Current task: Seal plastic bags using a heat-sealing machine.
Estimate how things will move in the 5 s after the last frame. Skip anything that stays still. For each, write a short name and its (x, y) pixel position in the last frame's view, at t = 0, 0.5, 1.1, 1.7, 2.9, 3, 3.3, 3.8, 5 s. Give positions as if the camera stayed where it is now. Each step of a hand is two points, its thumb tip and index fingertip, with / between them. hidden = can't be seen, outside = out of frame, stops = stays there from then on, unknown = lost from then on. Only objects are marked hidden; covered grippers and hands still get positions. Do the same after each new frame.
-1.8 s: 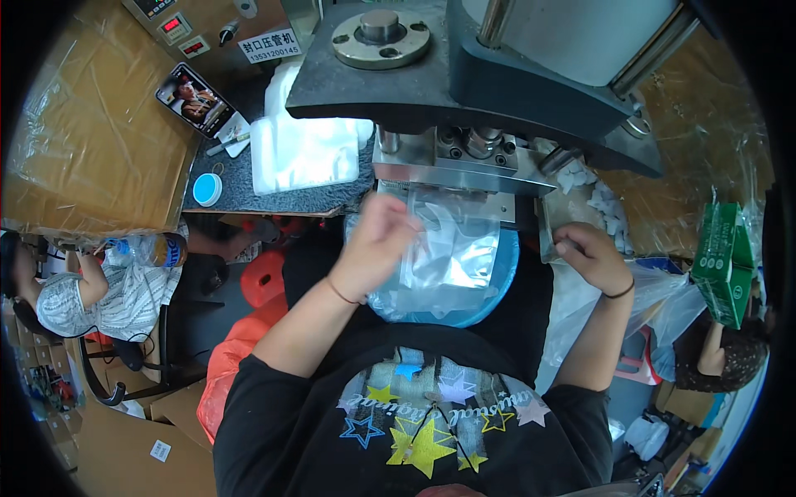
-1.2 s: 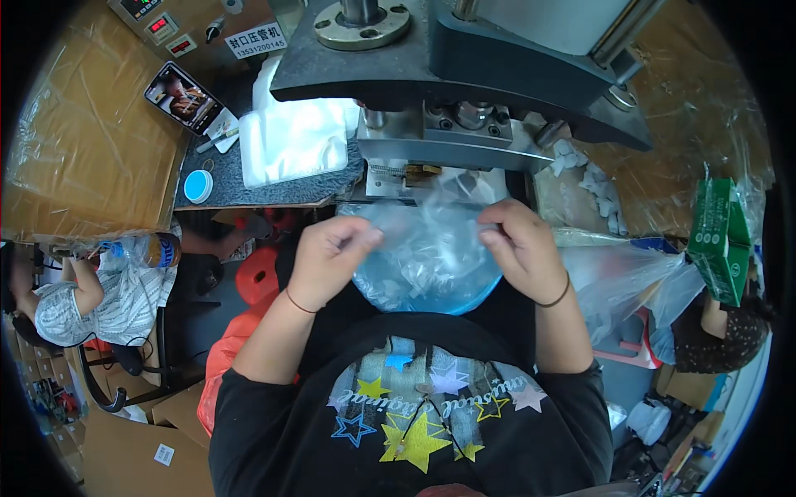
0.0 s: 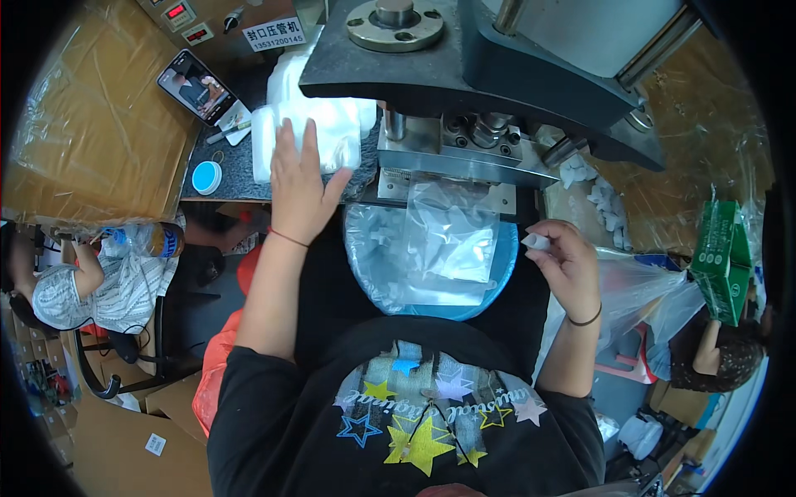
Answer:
clear plastic pouch: (311, 139) (433, 248) (462, 264) (450, 246) hidden hidden hidden hidden hidden
clear plastic pouch: hidden hidden hidden (332, 168) (482, 291) (475, 283) (451, 242) (447, 241) hidden
clear plastic pouch: hidden hidden hidden hidden hidden hidden hidden (328, 187) (479, 277)
white plastic spout: (536, 241) (473, 227) (479, 202) hidden hidden hidden hidden hidden hidden
white plastic spout: hidden hidden hidden (577, 200) (507, 238) (494, 230) hidden hidden hidden
white plastic spout: hidden hidden hidden hidden hidden hidden hidden (594, 208) (511, 237)
left hand: (346, 172)/(318, 135) (395, 253)/(398, 247) (451, 273)/(462, 268) (344, 195)/(329, 166) (464, 295)/(470, 294) (460, 294)/(468, 290) (439, 235)/(444, 223) (332, 203)/(336, 187) (463, 285)/(470, 289)
right hand: (540, 252)/(536, 234) (476, 237)/(476, 225) (567, 199)/(569, 178) (576, 204)/(577, 194) (537, 222)/(537, 206) (564, 202)/(571, 176) (567, 201)/(573, 188) (591, 214)/(594, 200) (517, 237)/(517, 241)

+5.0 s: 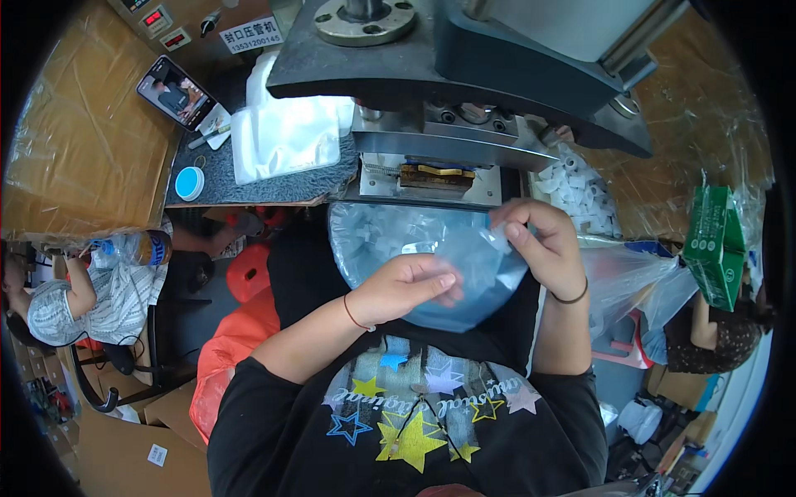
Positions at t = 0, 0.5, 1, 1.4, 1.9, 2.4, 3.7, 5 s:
clear plastic pouch: (466, 271) (435, 237) (434, 236) hidden hidden hidden hidden hidden
clear plastic pouch: hidden hidden (310, 181) (436, 244) (464, 277) (433, 237) hidden hidden
white plastic spout: hidden hidden (574, 196) (469, 218) (489, 240) hidden hidden hidden
left hand: (451, 279)/(458, 283) (428, 233)/(437, 223) (326, 203)/(323, 189) (404, 258)/(405, 259) (450, 284)/(458, 286) (424, 223)/(425, 217) (446, 278)/(458, 270) (418, 260)/(422, 267)
right hand: (503, 228)/(504, 232) (549, 202)/(553, 187) (562, 200)/(566, 204) (474, 220)/(476, 215) (490, 234)/(494, 230) (552, 204)/(549, 186) (525, 207)/(521, 189) (471, 224)/(476, 209)

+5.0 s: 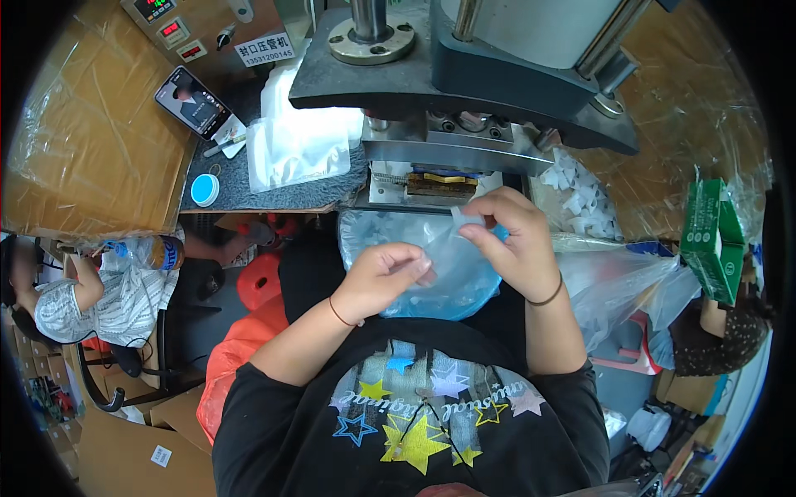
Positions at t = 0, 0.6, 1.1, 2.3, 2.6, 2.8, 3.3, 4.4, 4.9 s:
clear plastic pouch: (445, 255) (440, 239) (443, 242) hidden hidden hidden hidden hidden hidden
clear plastic pouch: hidden hidden (325, 180) (470, 276) (467, 280) (457, 276) (445, 245) hidden hidden
clear plastic pouch: hidden hidden hidden hidden hidden hidden (323, 171) (458, 274) (444, 243)
white plastic spout: (465, 217) (447, 179) hidden hidden hidden hidden hidden hidden hidden
white plastic spout: hidden hidden (580, 202) (484, 227) (482, 231) (475, 219) hidden hidden hidden
white plastic spout: hidden hidden hidden hidden hidden (544, 189) (561, 198) (477, 217) hidden
left hand: (425, 265)/(429, 272) (431, 237)/(440, 225) (336, 208)/(332, 178) (458, 285)/(469, 285) (458, 290)/(469, 288) (451, 279)/(462, 273) (377, 203)/(355, 174) (450, 281)/(460, 277) (334, 169)/(307, 136)
right hand: (475, 229)/(479, 215) (565, 208)/(570, 196) (574, 206)/(575, 190) (491, 235)/(487, 226) (494, 234)/(486, 225) (546, 205)/(542, 184) (564, 206)/(566, 193) (545, 199)/(543, 178) (561, 198)/(563, 179)

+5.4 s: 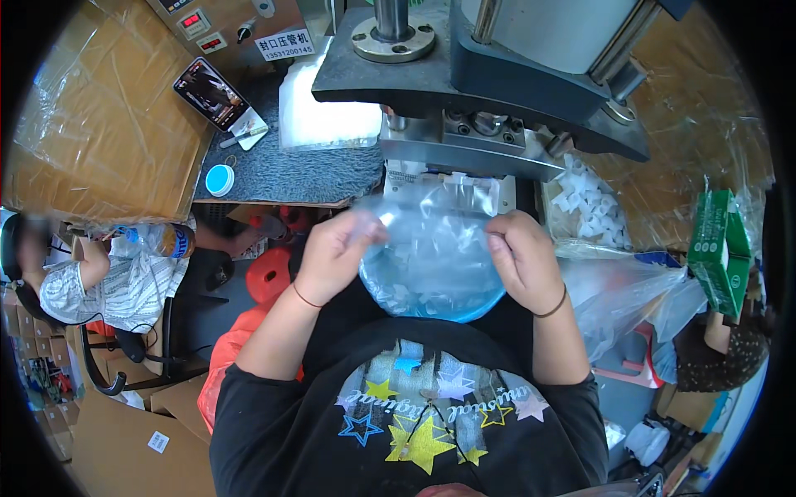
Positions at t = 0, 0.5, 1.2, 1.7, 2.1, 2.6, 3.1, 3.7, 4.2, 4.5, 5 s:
clear plastic pouch: (429, 230) (471, 251) (479, 291) (448, 245) (450, 243) hidden hidden hidden hidden hidden hidden
white plastic spout: (544, 205) (507, 225) (499, 245) hidden hidden hidden hidden hidden hidden hidden hidden
filled translucent plastic bag: (427, 273) (427, 273) (427, 273) (427, 273) (427, 273) (428, 265) (424, 266) (446, 279) (414, 293) (408, 284) (409, 271)
left hand: (372, 228)/(378, 228) (444, 263)/(445, 270) (465, 287)/(477, 300) (441, 226)/(452, 225) (432, 227)/(445, 227) (354, 242)/(349, 246) (383, 274)/(371, 276) (405, 325)/(402, 324) (479, 327)/(492, 299) (467, 301)/(463, 290) (449, 293)/(452, 293)
right hand: (500, 233)/(499, 228) (507, 228)/(512, 219) (506, 246)/(504, 240) (512, 279)/(511, 269) outside/(399, 490) (525, 279)/(525, 276) (509, 236)/(495, 235) (510, 276)/(515, 273) (476, 336)/(480, 335) (474, 281)/(477, 281) (450, 297)/(444, 290)

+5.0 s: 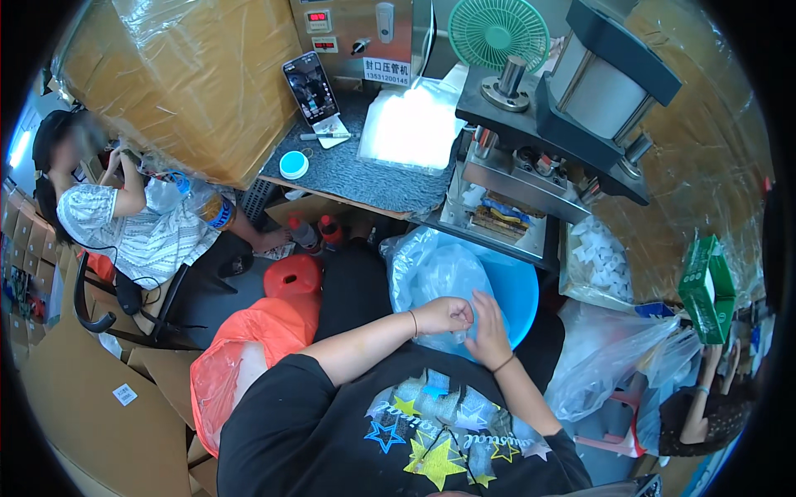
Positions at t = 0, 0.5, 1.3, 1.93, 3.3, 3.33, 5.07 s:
filled translucent plastic bag: (448, 286) (448, 287) (452, 287) (451, 291) (628, 479) (623, 488) hidden
empty clear plastic liner: (404, 258) (404, 258) (404, 258) (404, 258) (404, 258) (404, 258) (440, 315)
left hand: (468, 323)/(471, 324) (461, 311)/(456, 307) (465, 319)/(468, 317) (458, 308)/(463, 300) (388, 238)/(391, 241) (388, 237)/(391, 239) (451, 271)/(450, 256)
right hand: (469, 326)/(465, 317) (473, 298)/(467, 306) (470, 313)/(472, 313) (459, 312)/(456, 296) (623, 488)/(636, 485) outside (494, 357)/(500, 356)

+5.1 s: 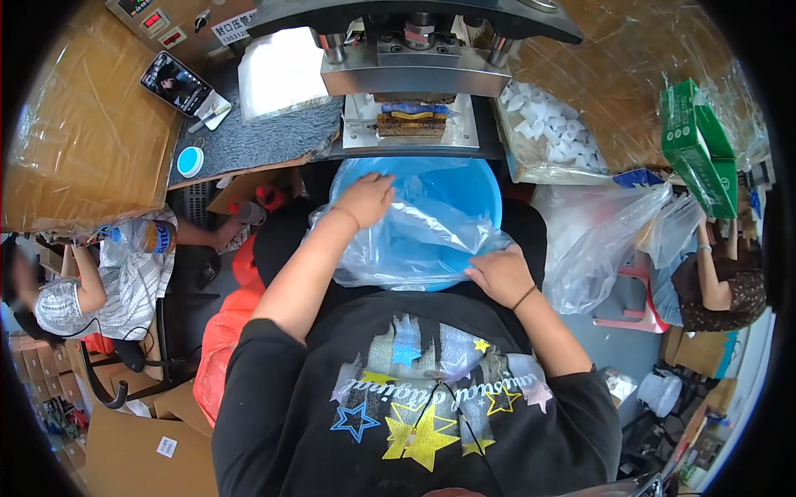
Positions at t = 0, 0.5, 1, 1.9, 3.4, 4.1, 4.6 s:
clear plastic pouch: hidden hidden hidden hidden (295, 74) (290, 103) (334, 151)
white plastic spout: hidden hidden hidden hidden hidden (540, 129) (502, 171)
empty clear plastic liner: (410, 239) (421, 249) (393, 225) (401, 219) (409, 218) (403, 208) (403, 208)
left hand: (393, 194)/(388, 178) (389, 241)/(394, 239) (337, 161)/(334, 147) (362, 215)/(358, 189) (343, 218)/(333, 198) (311, 88)/(299, 59) (315, 167)/(324, 169)
right hand: (470, 272)/(477, 268) (501, 265)/(505, 256) (492, 154)/(493, 133) (473, 226)/(474, 196) (532, 142)/(532, 127) (541, 140)/(544, 123) (508, 169)/(505, 163)

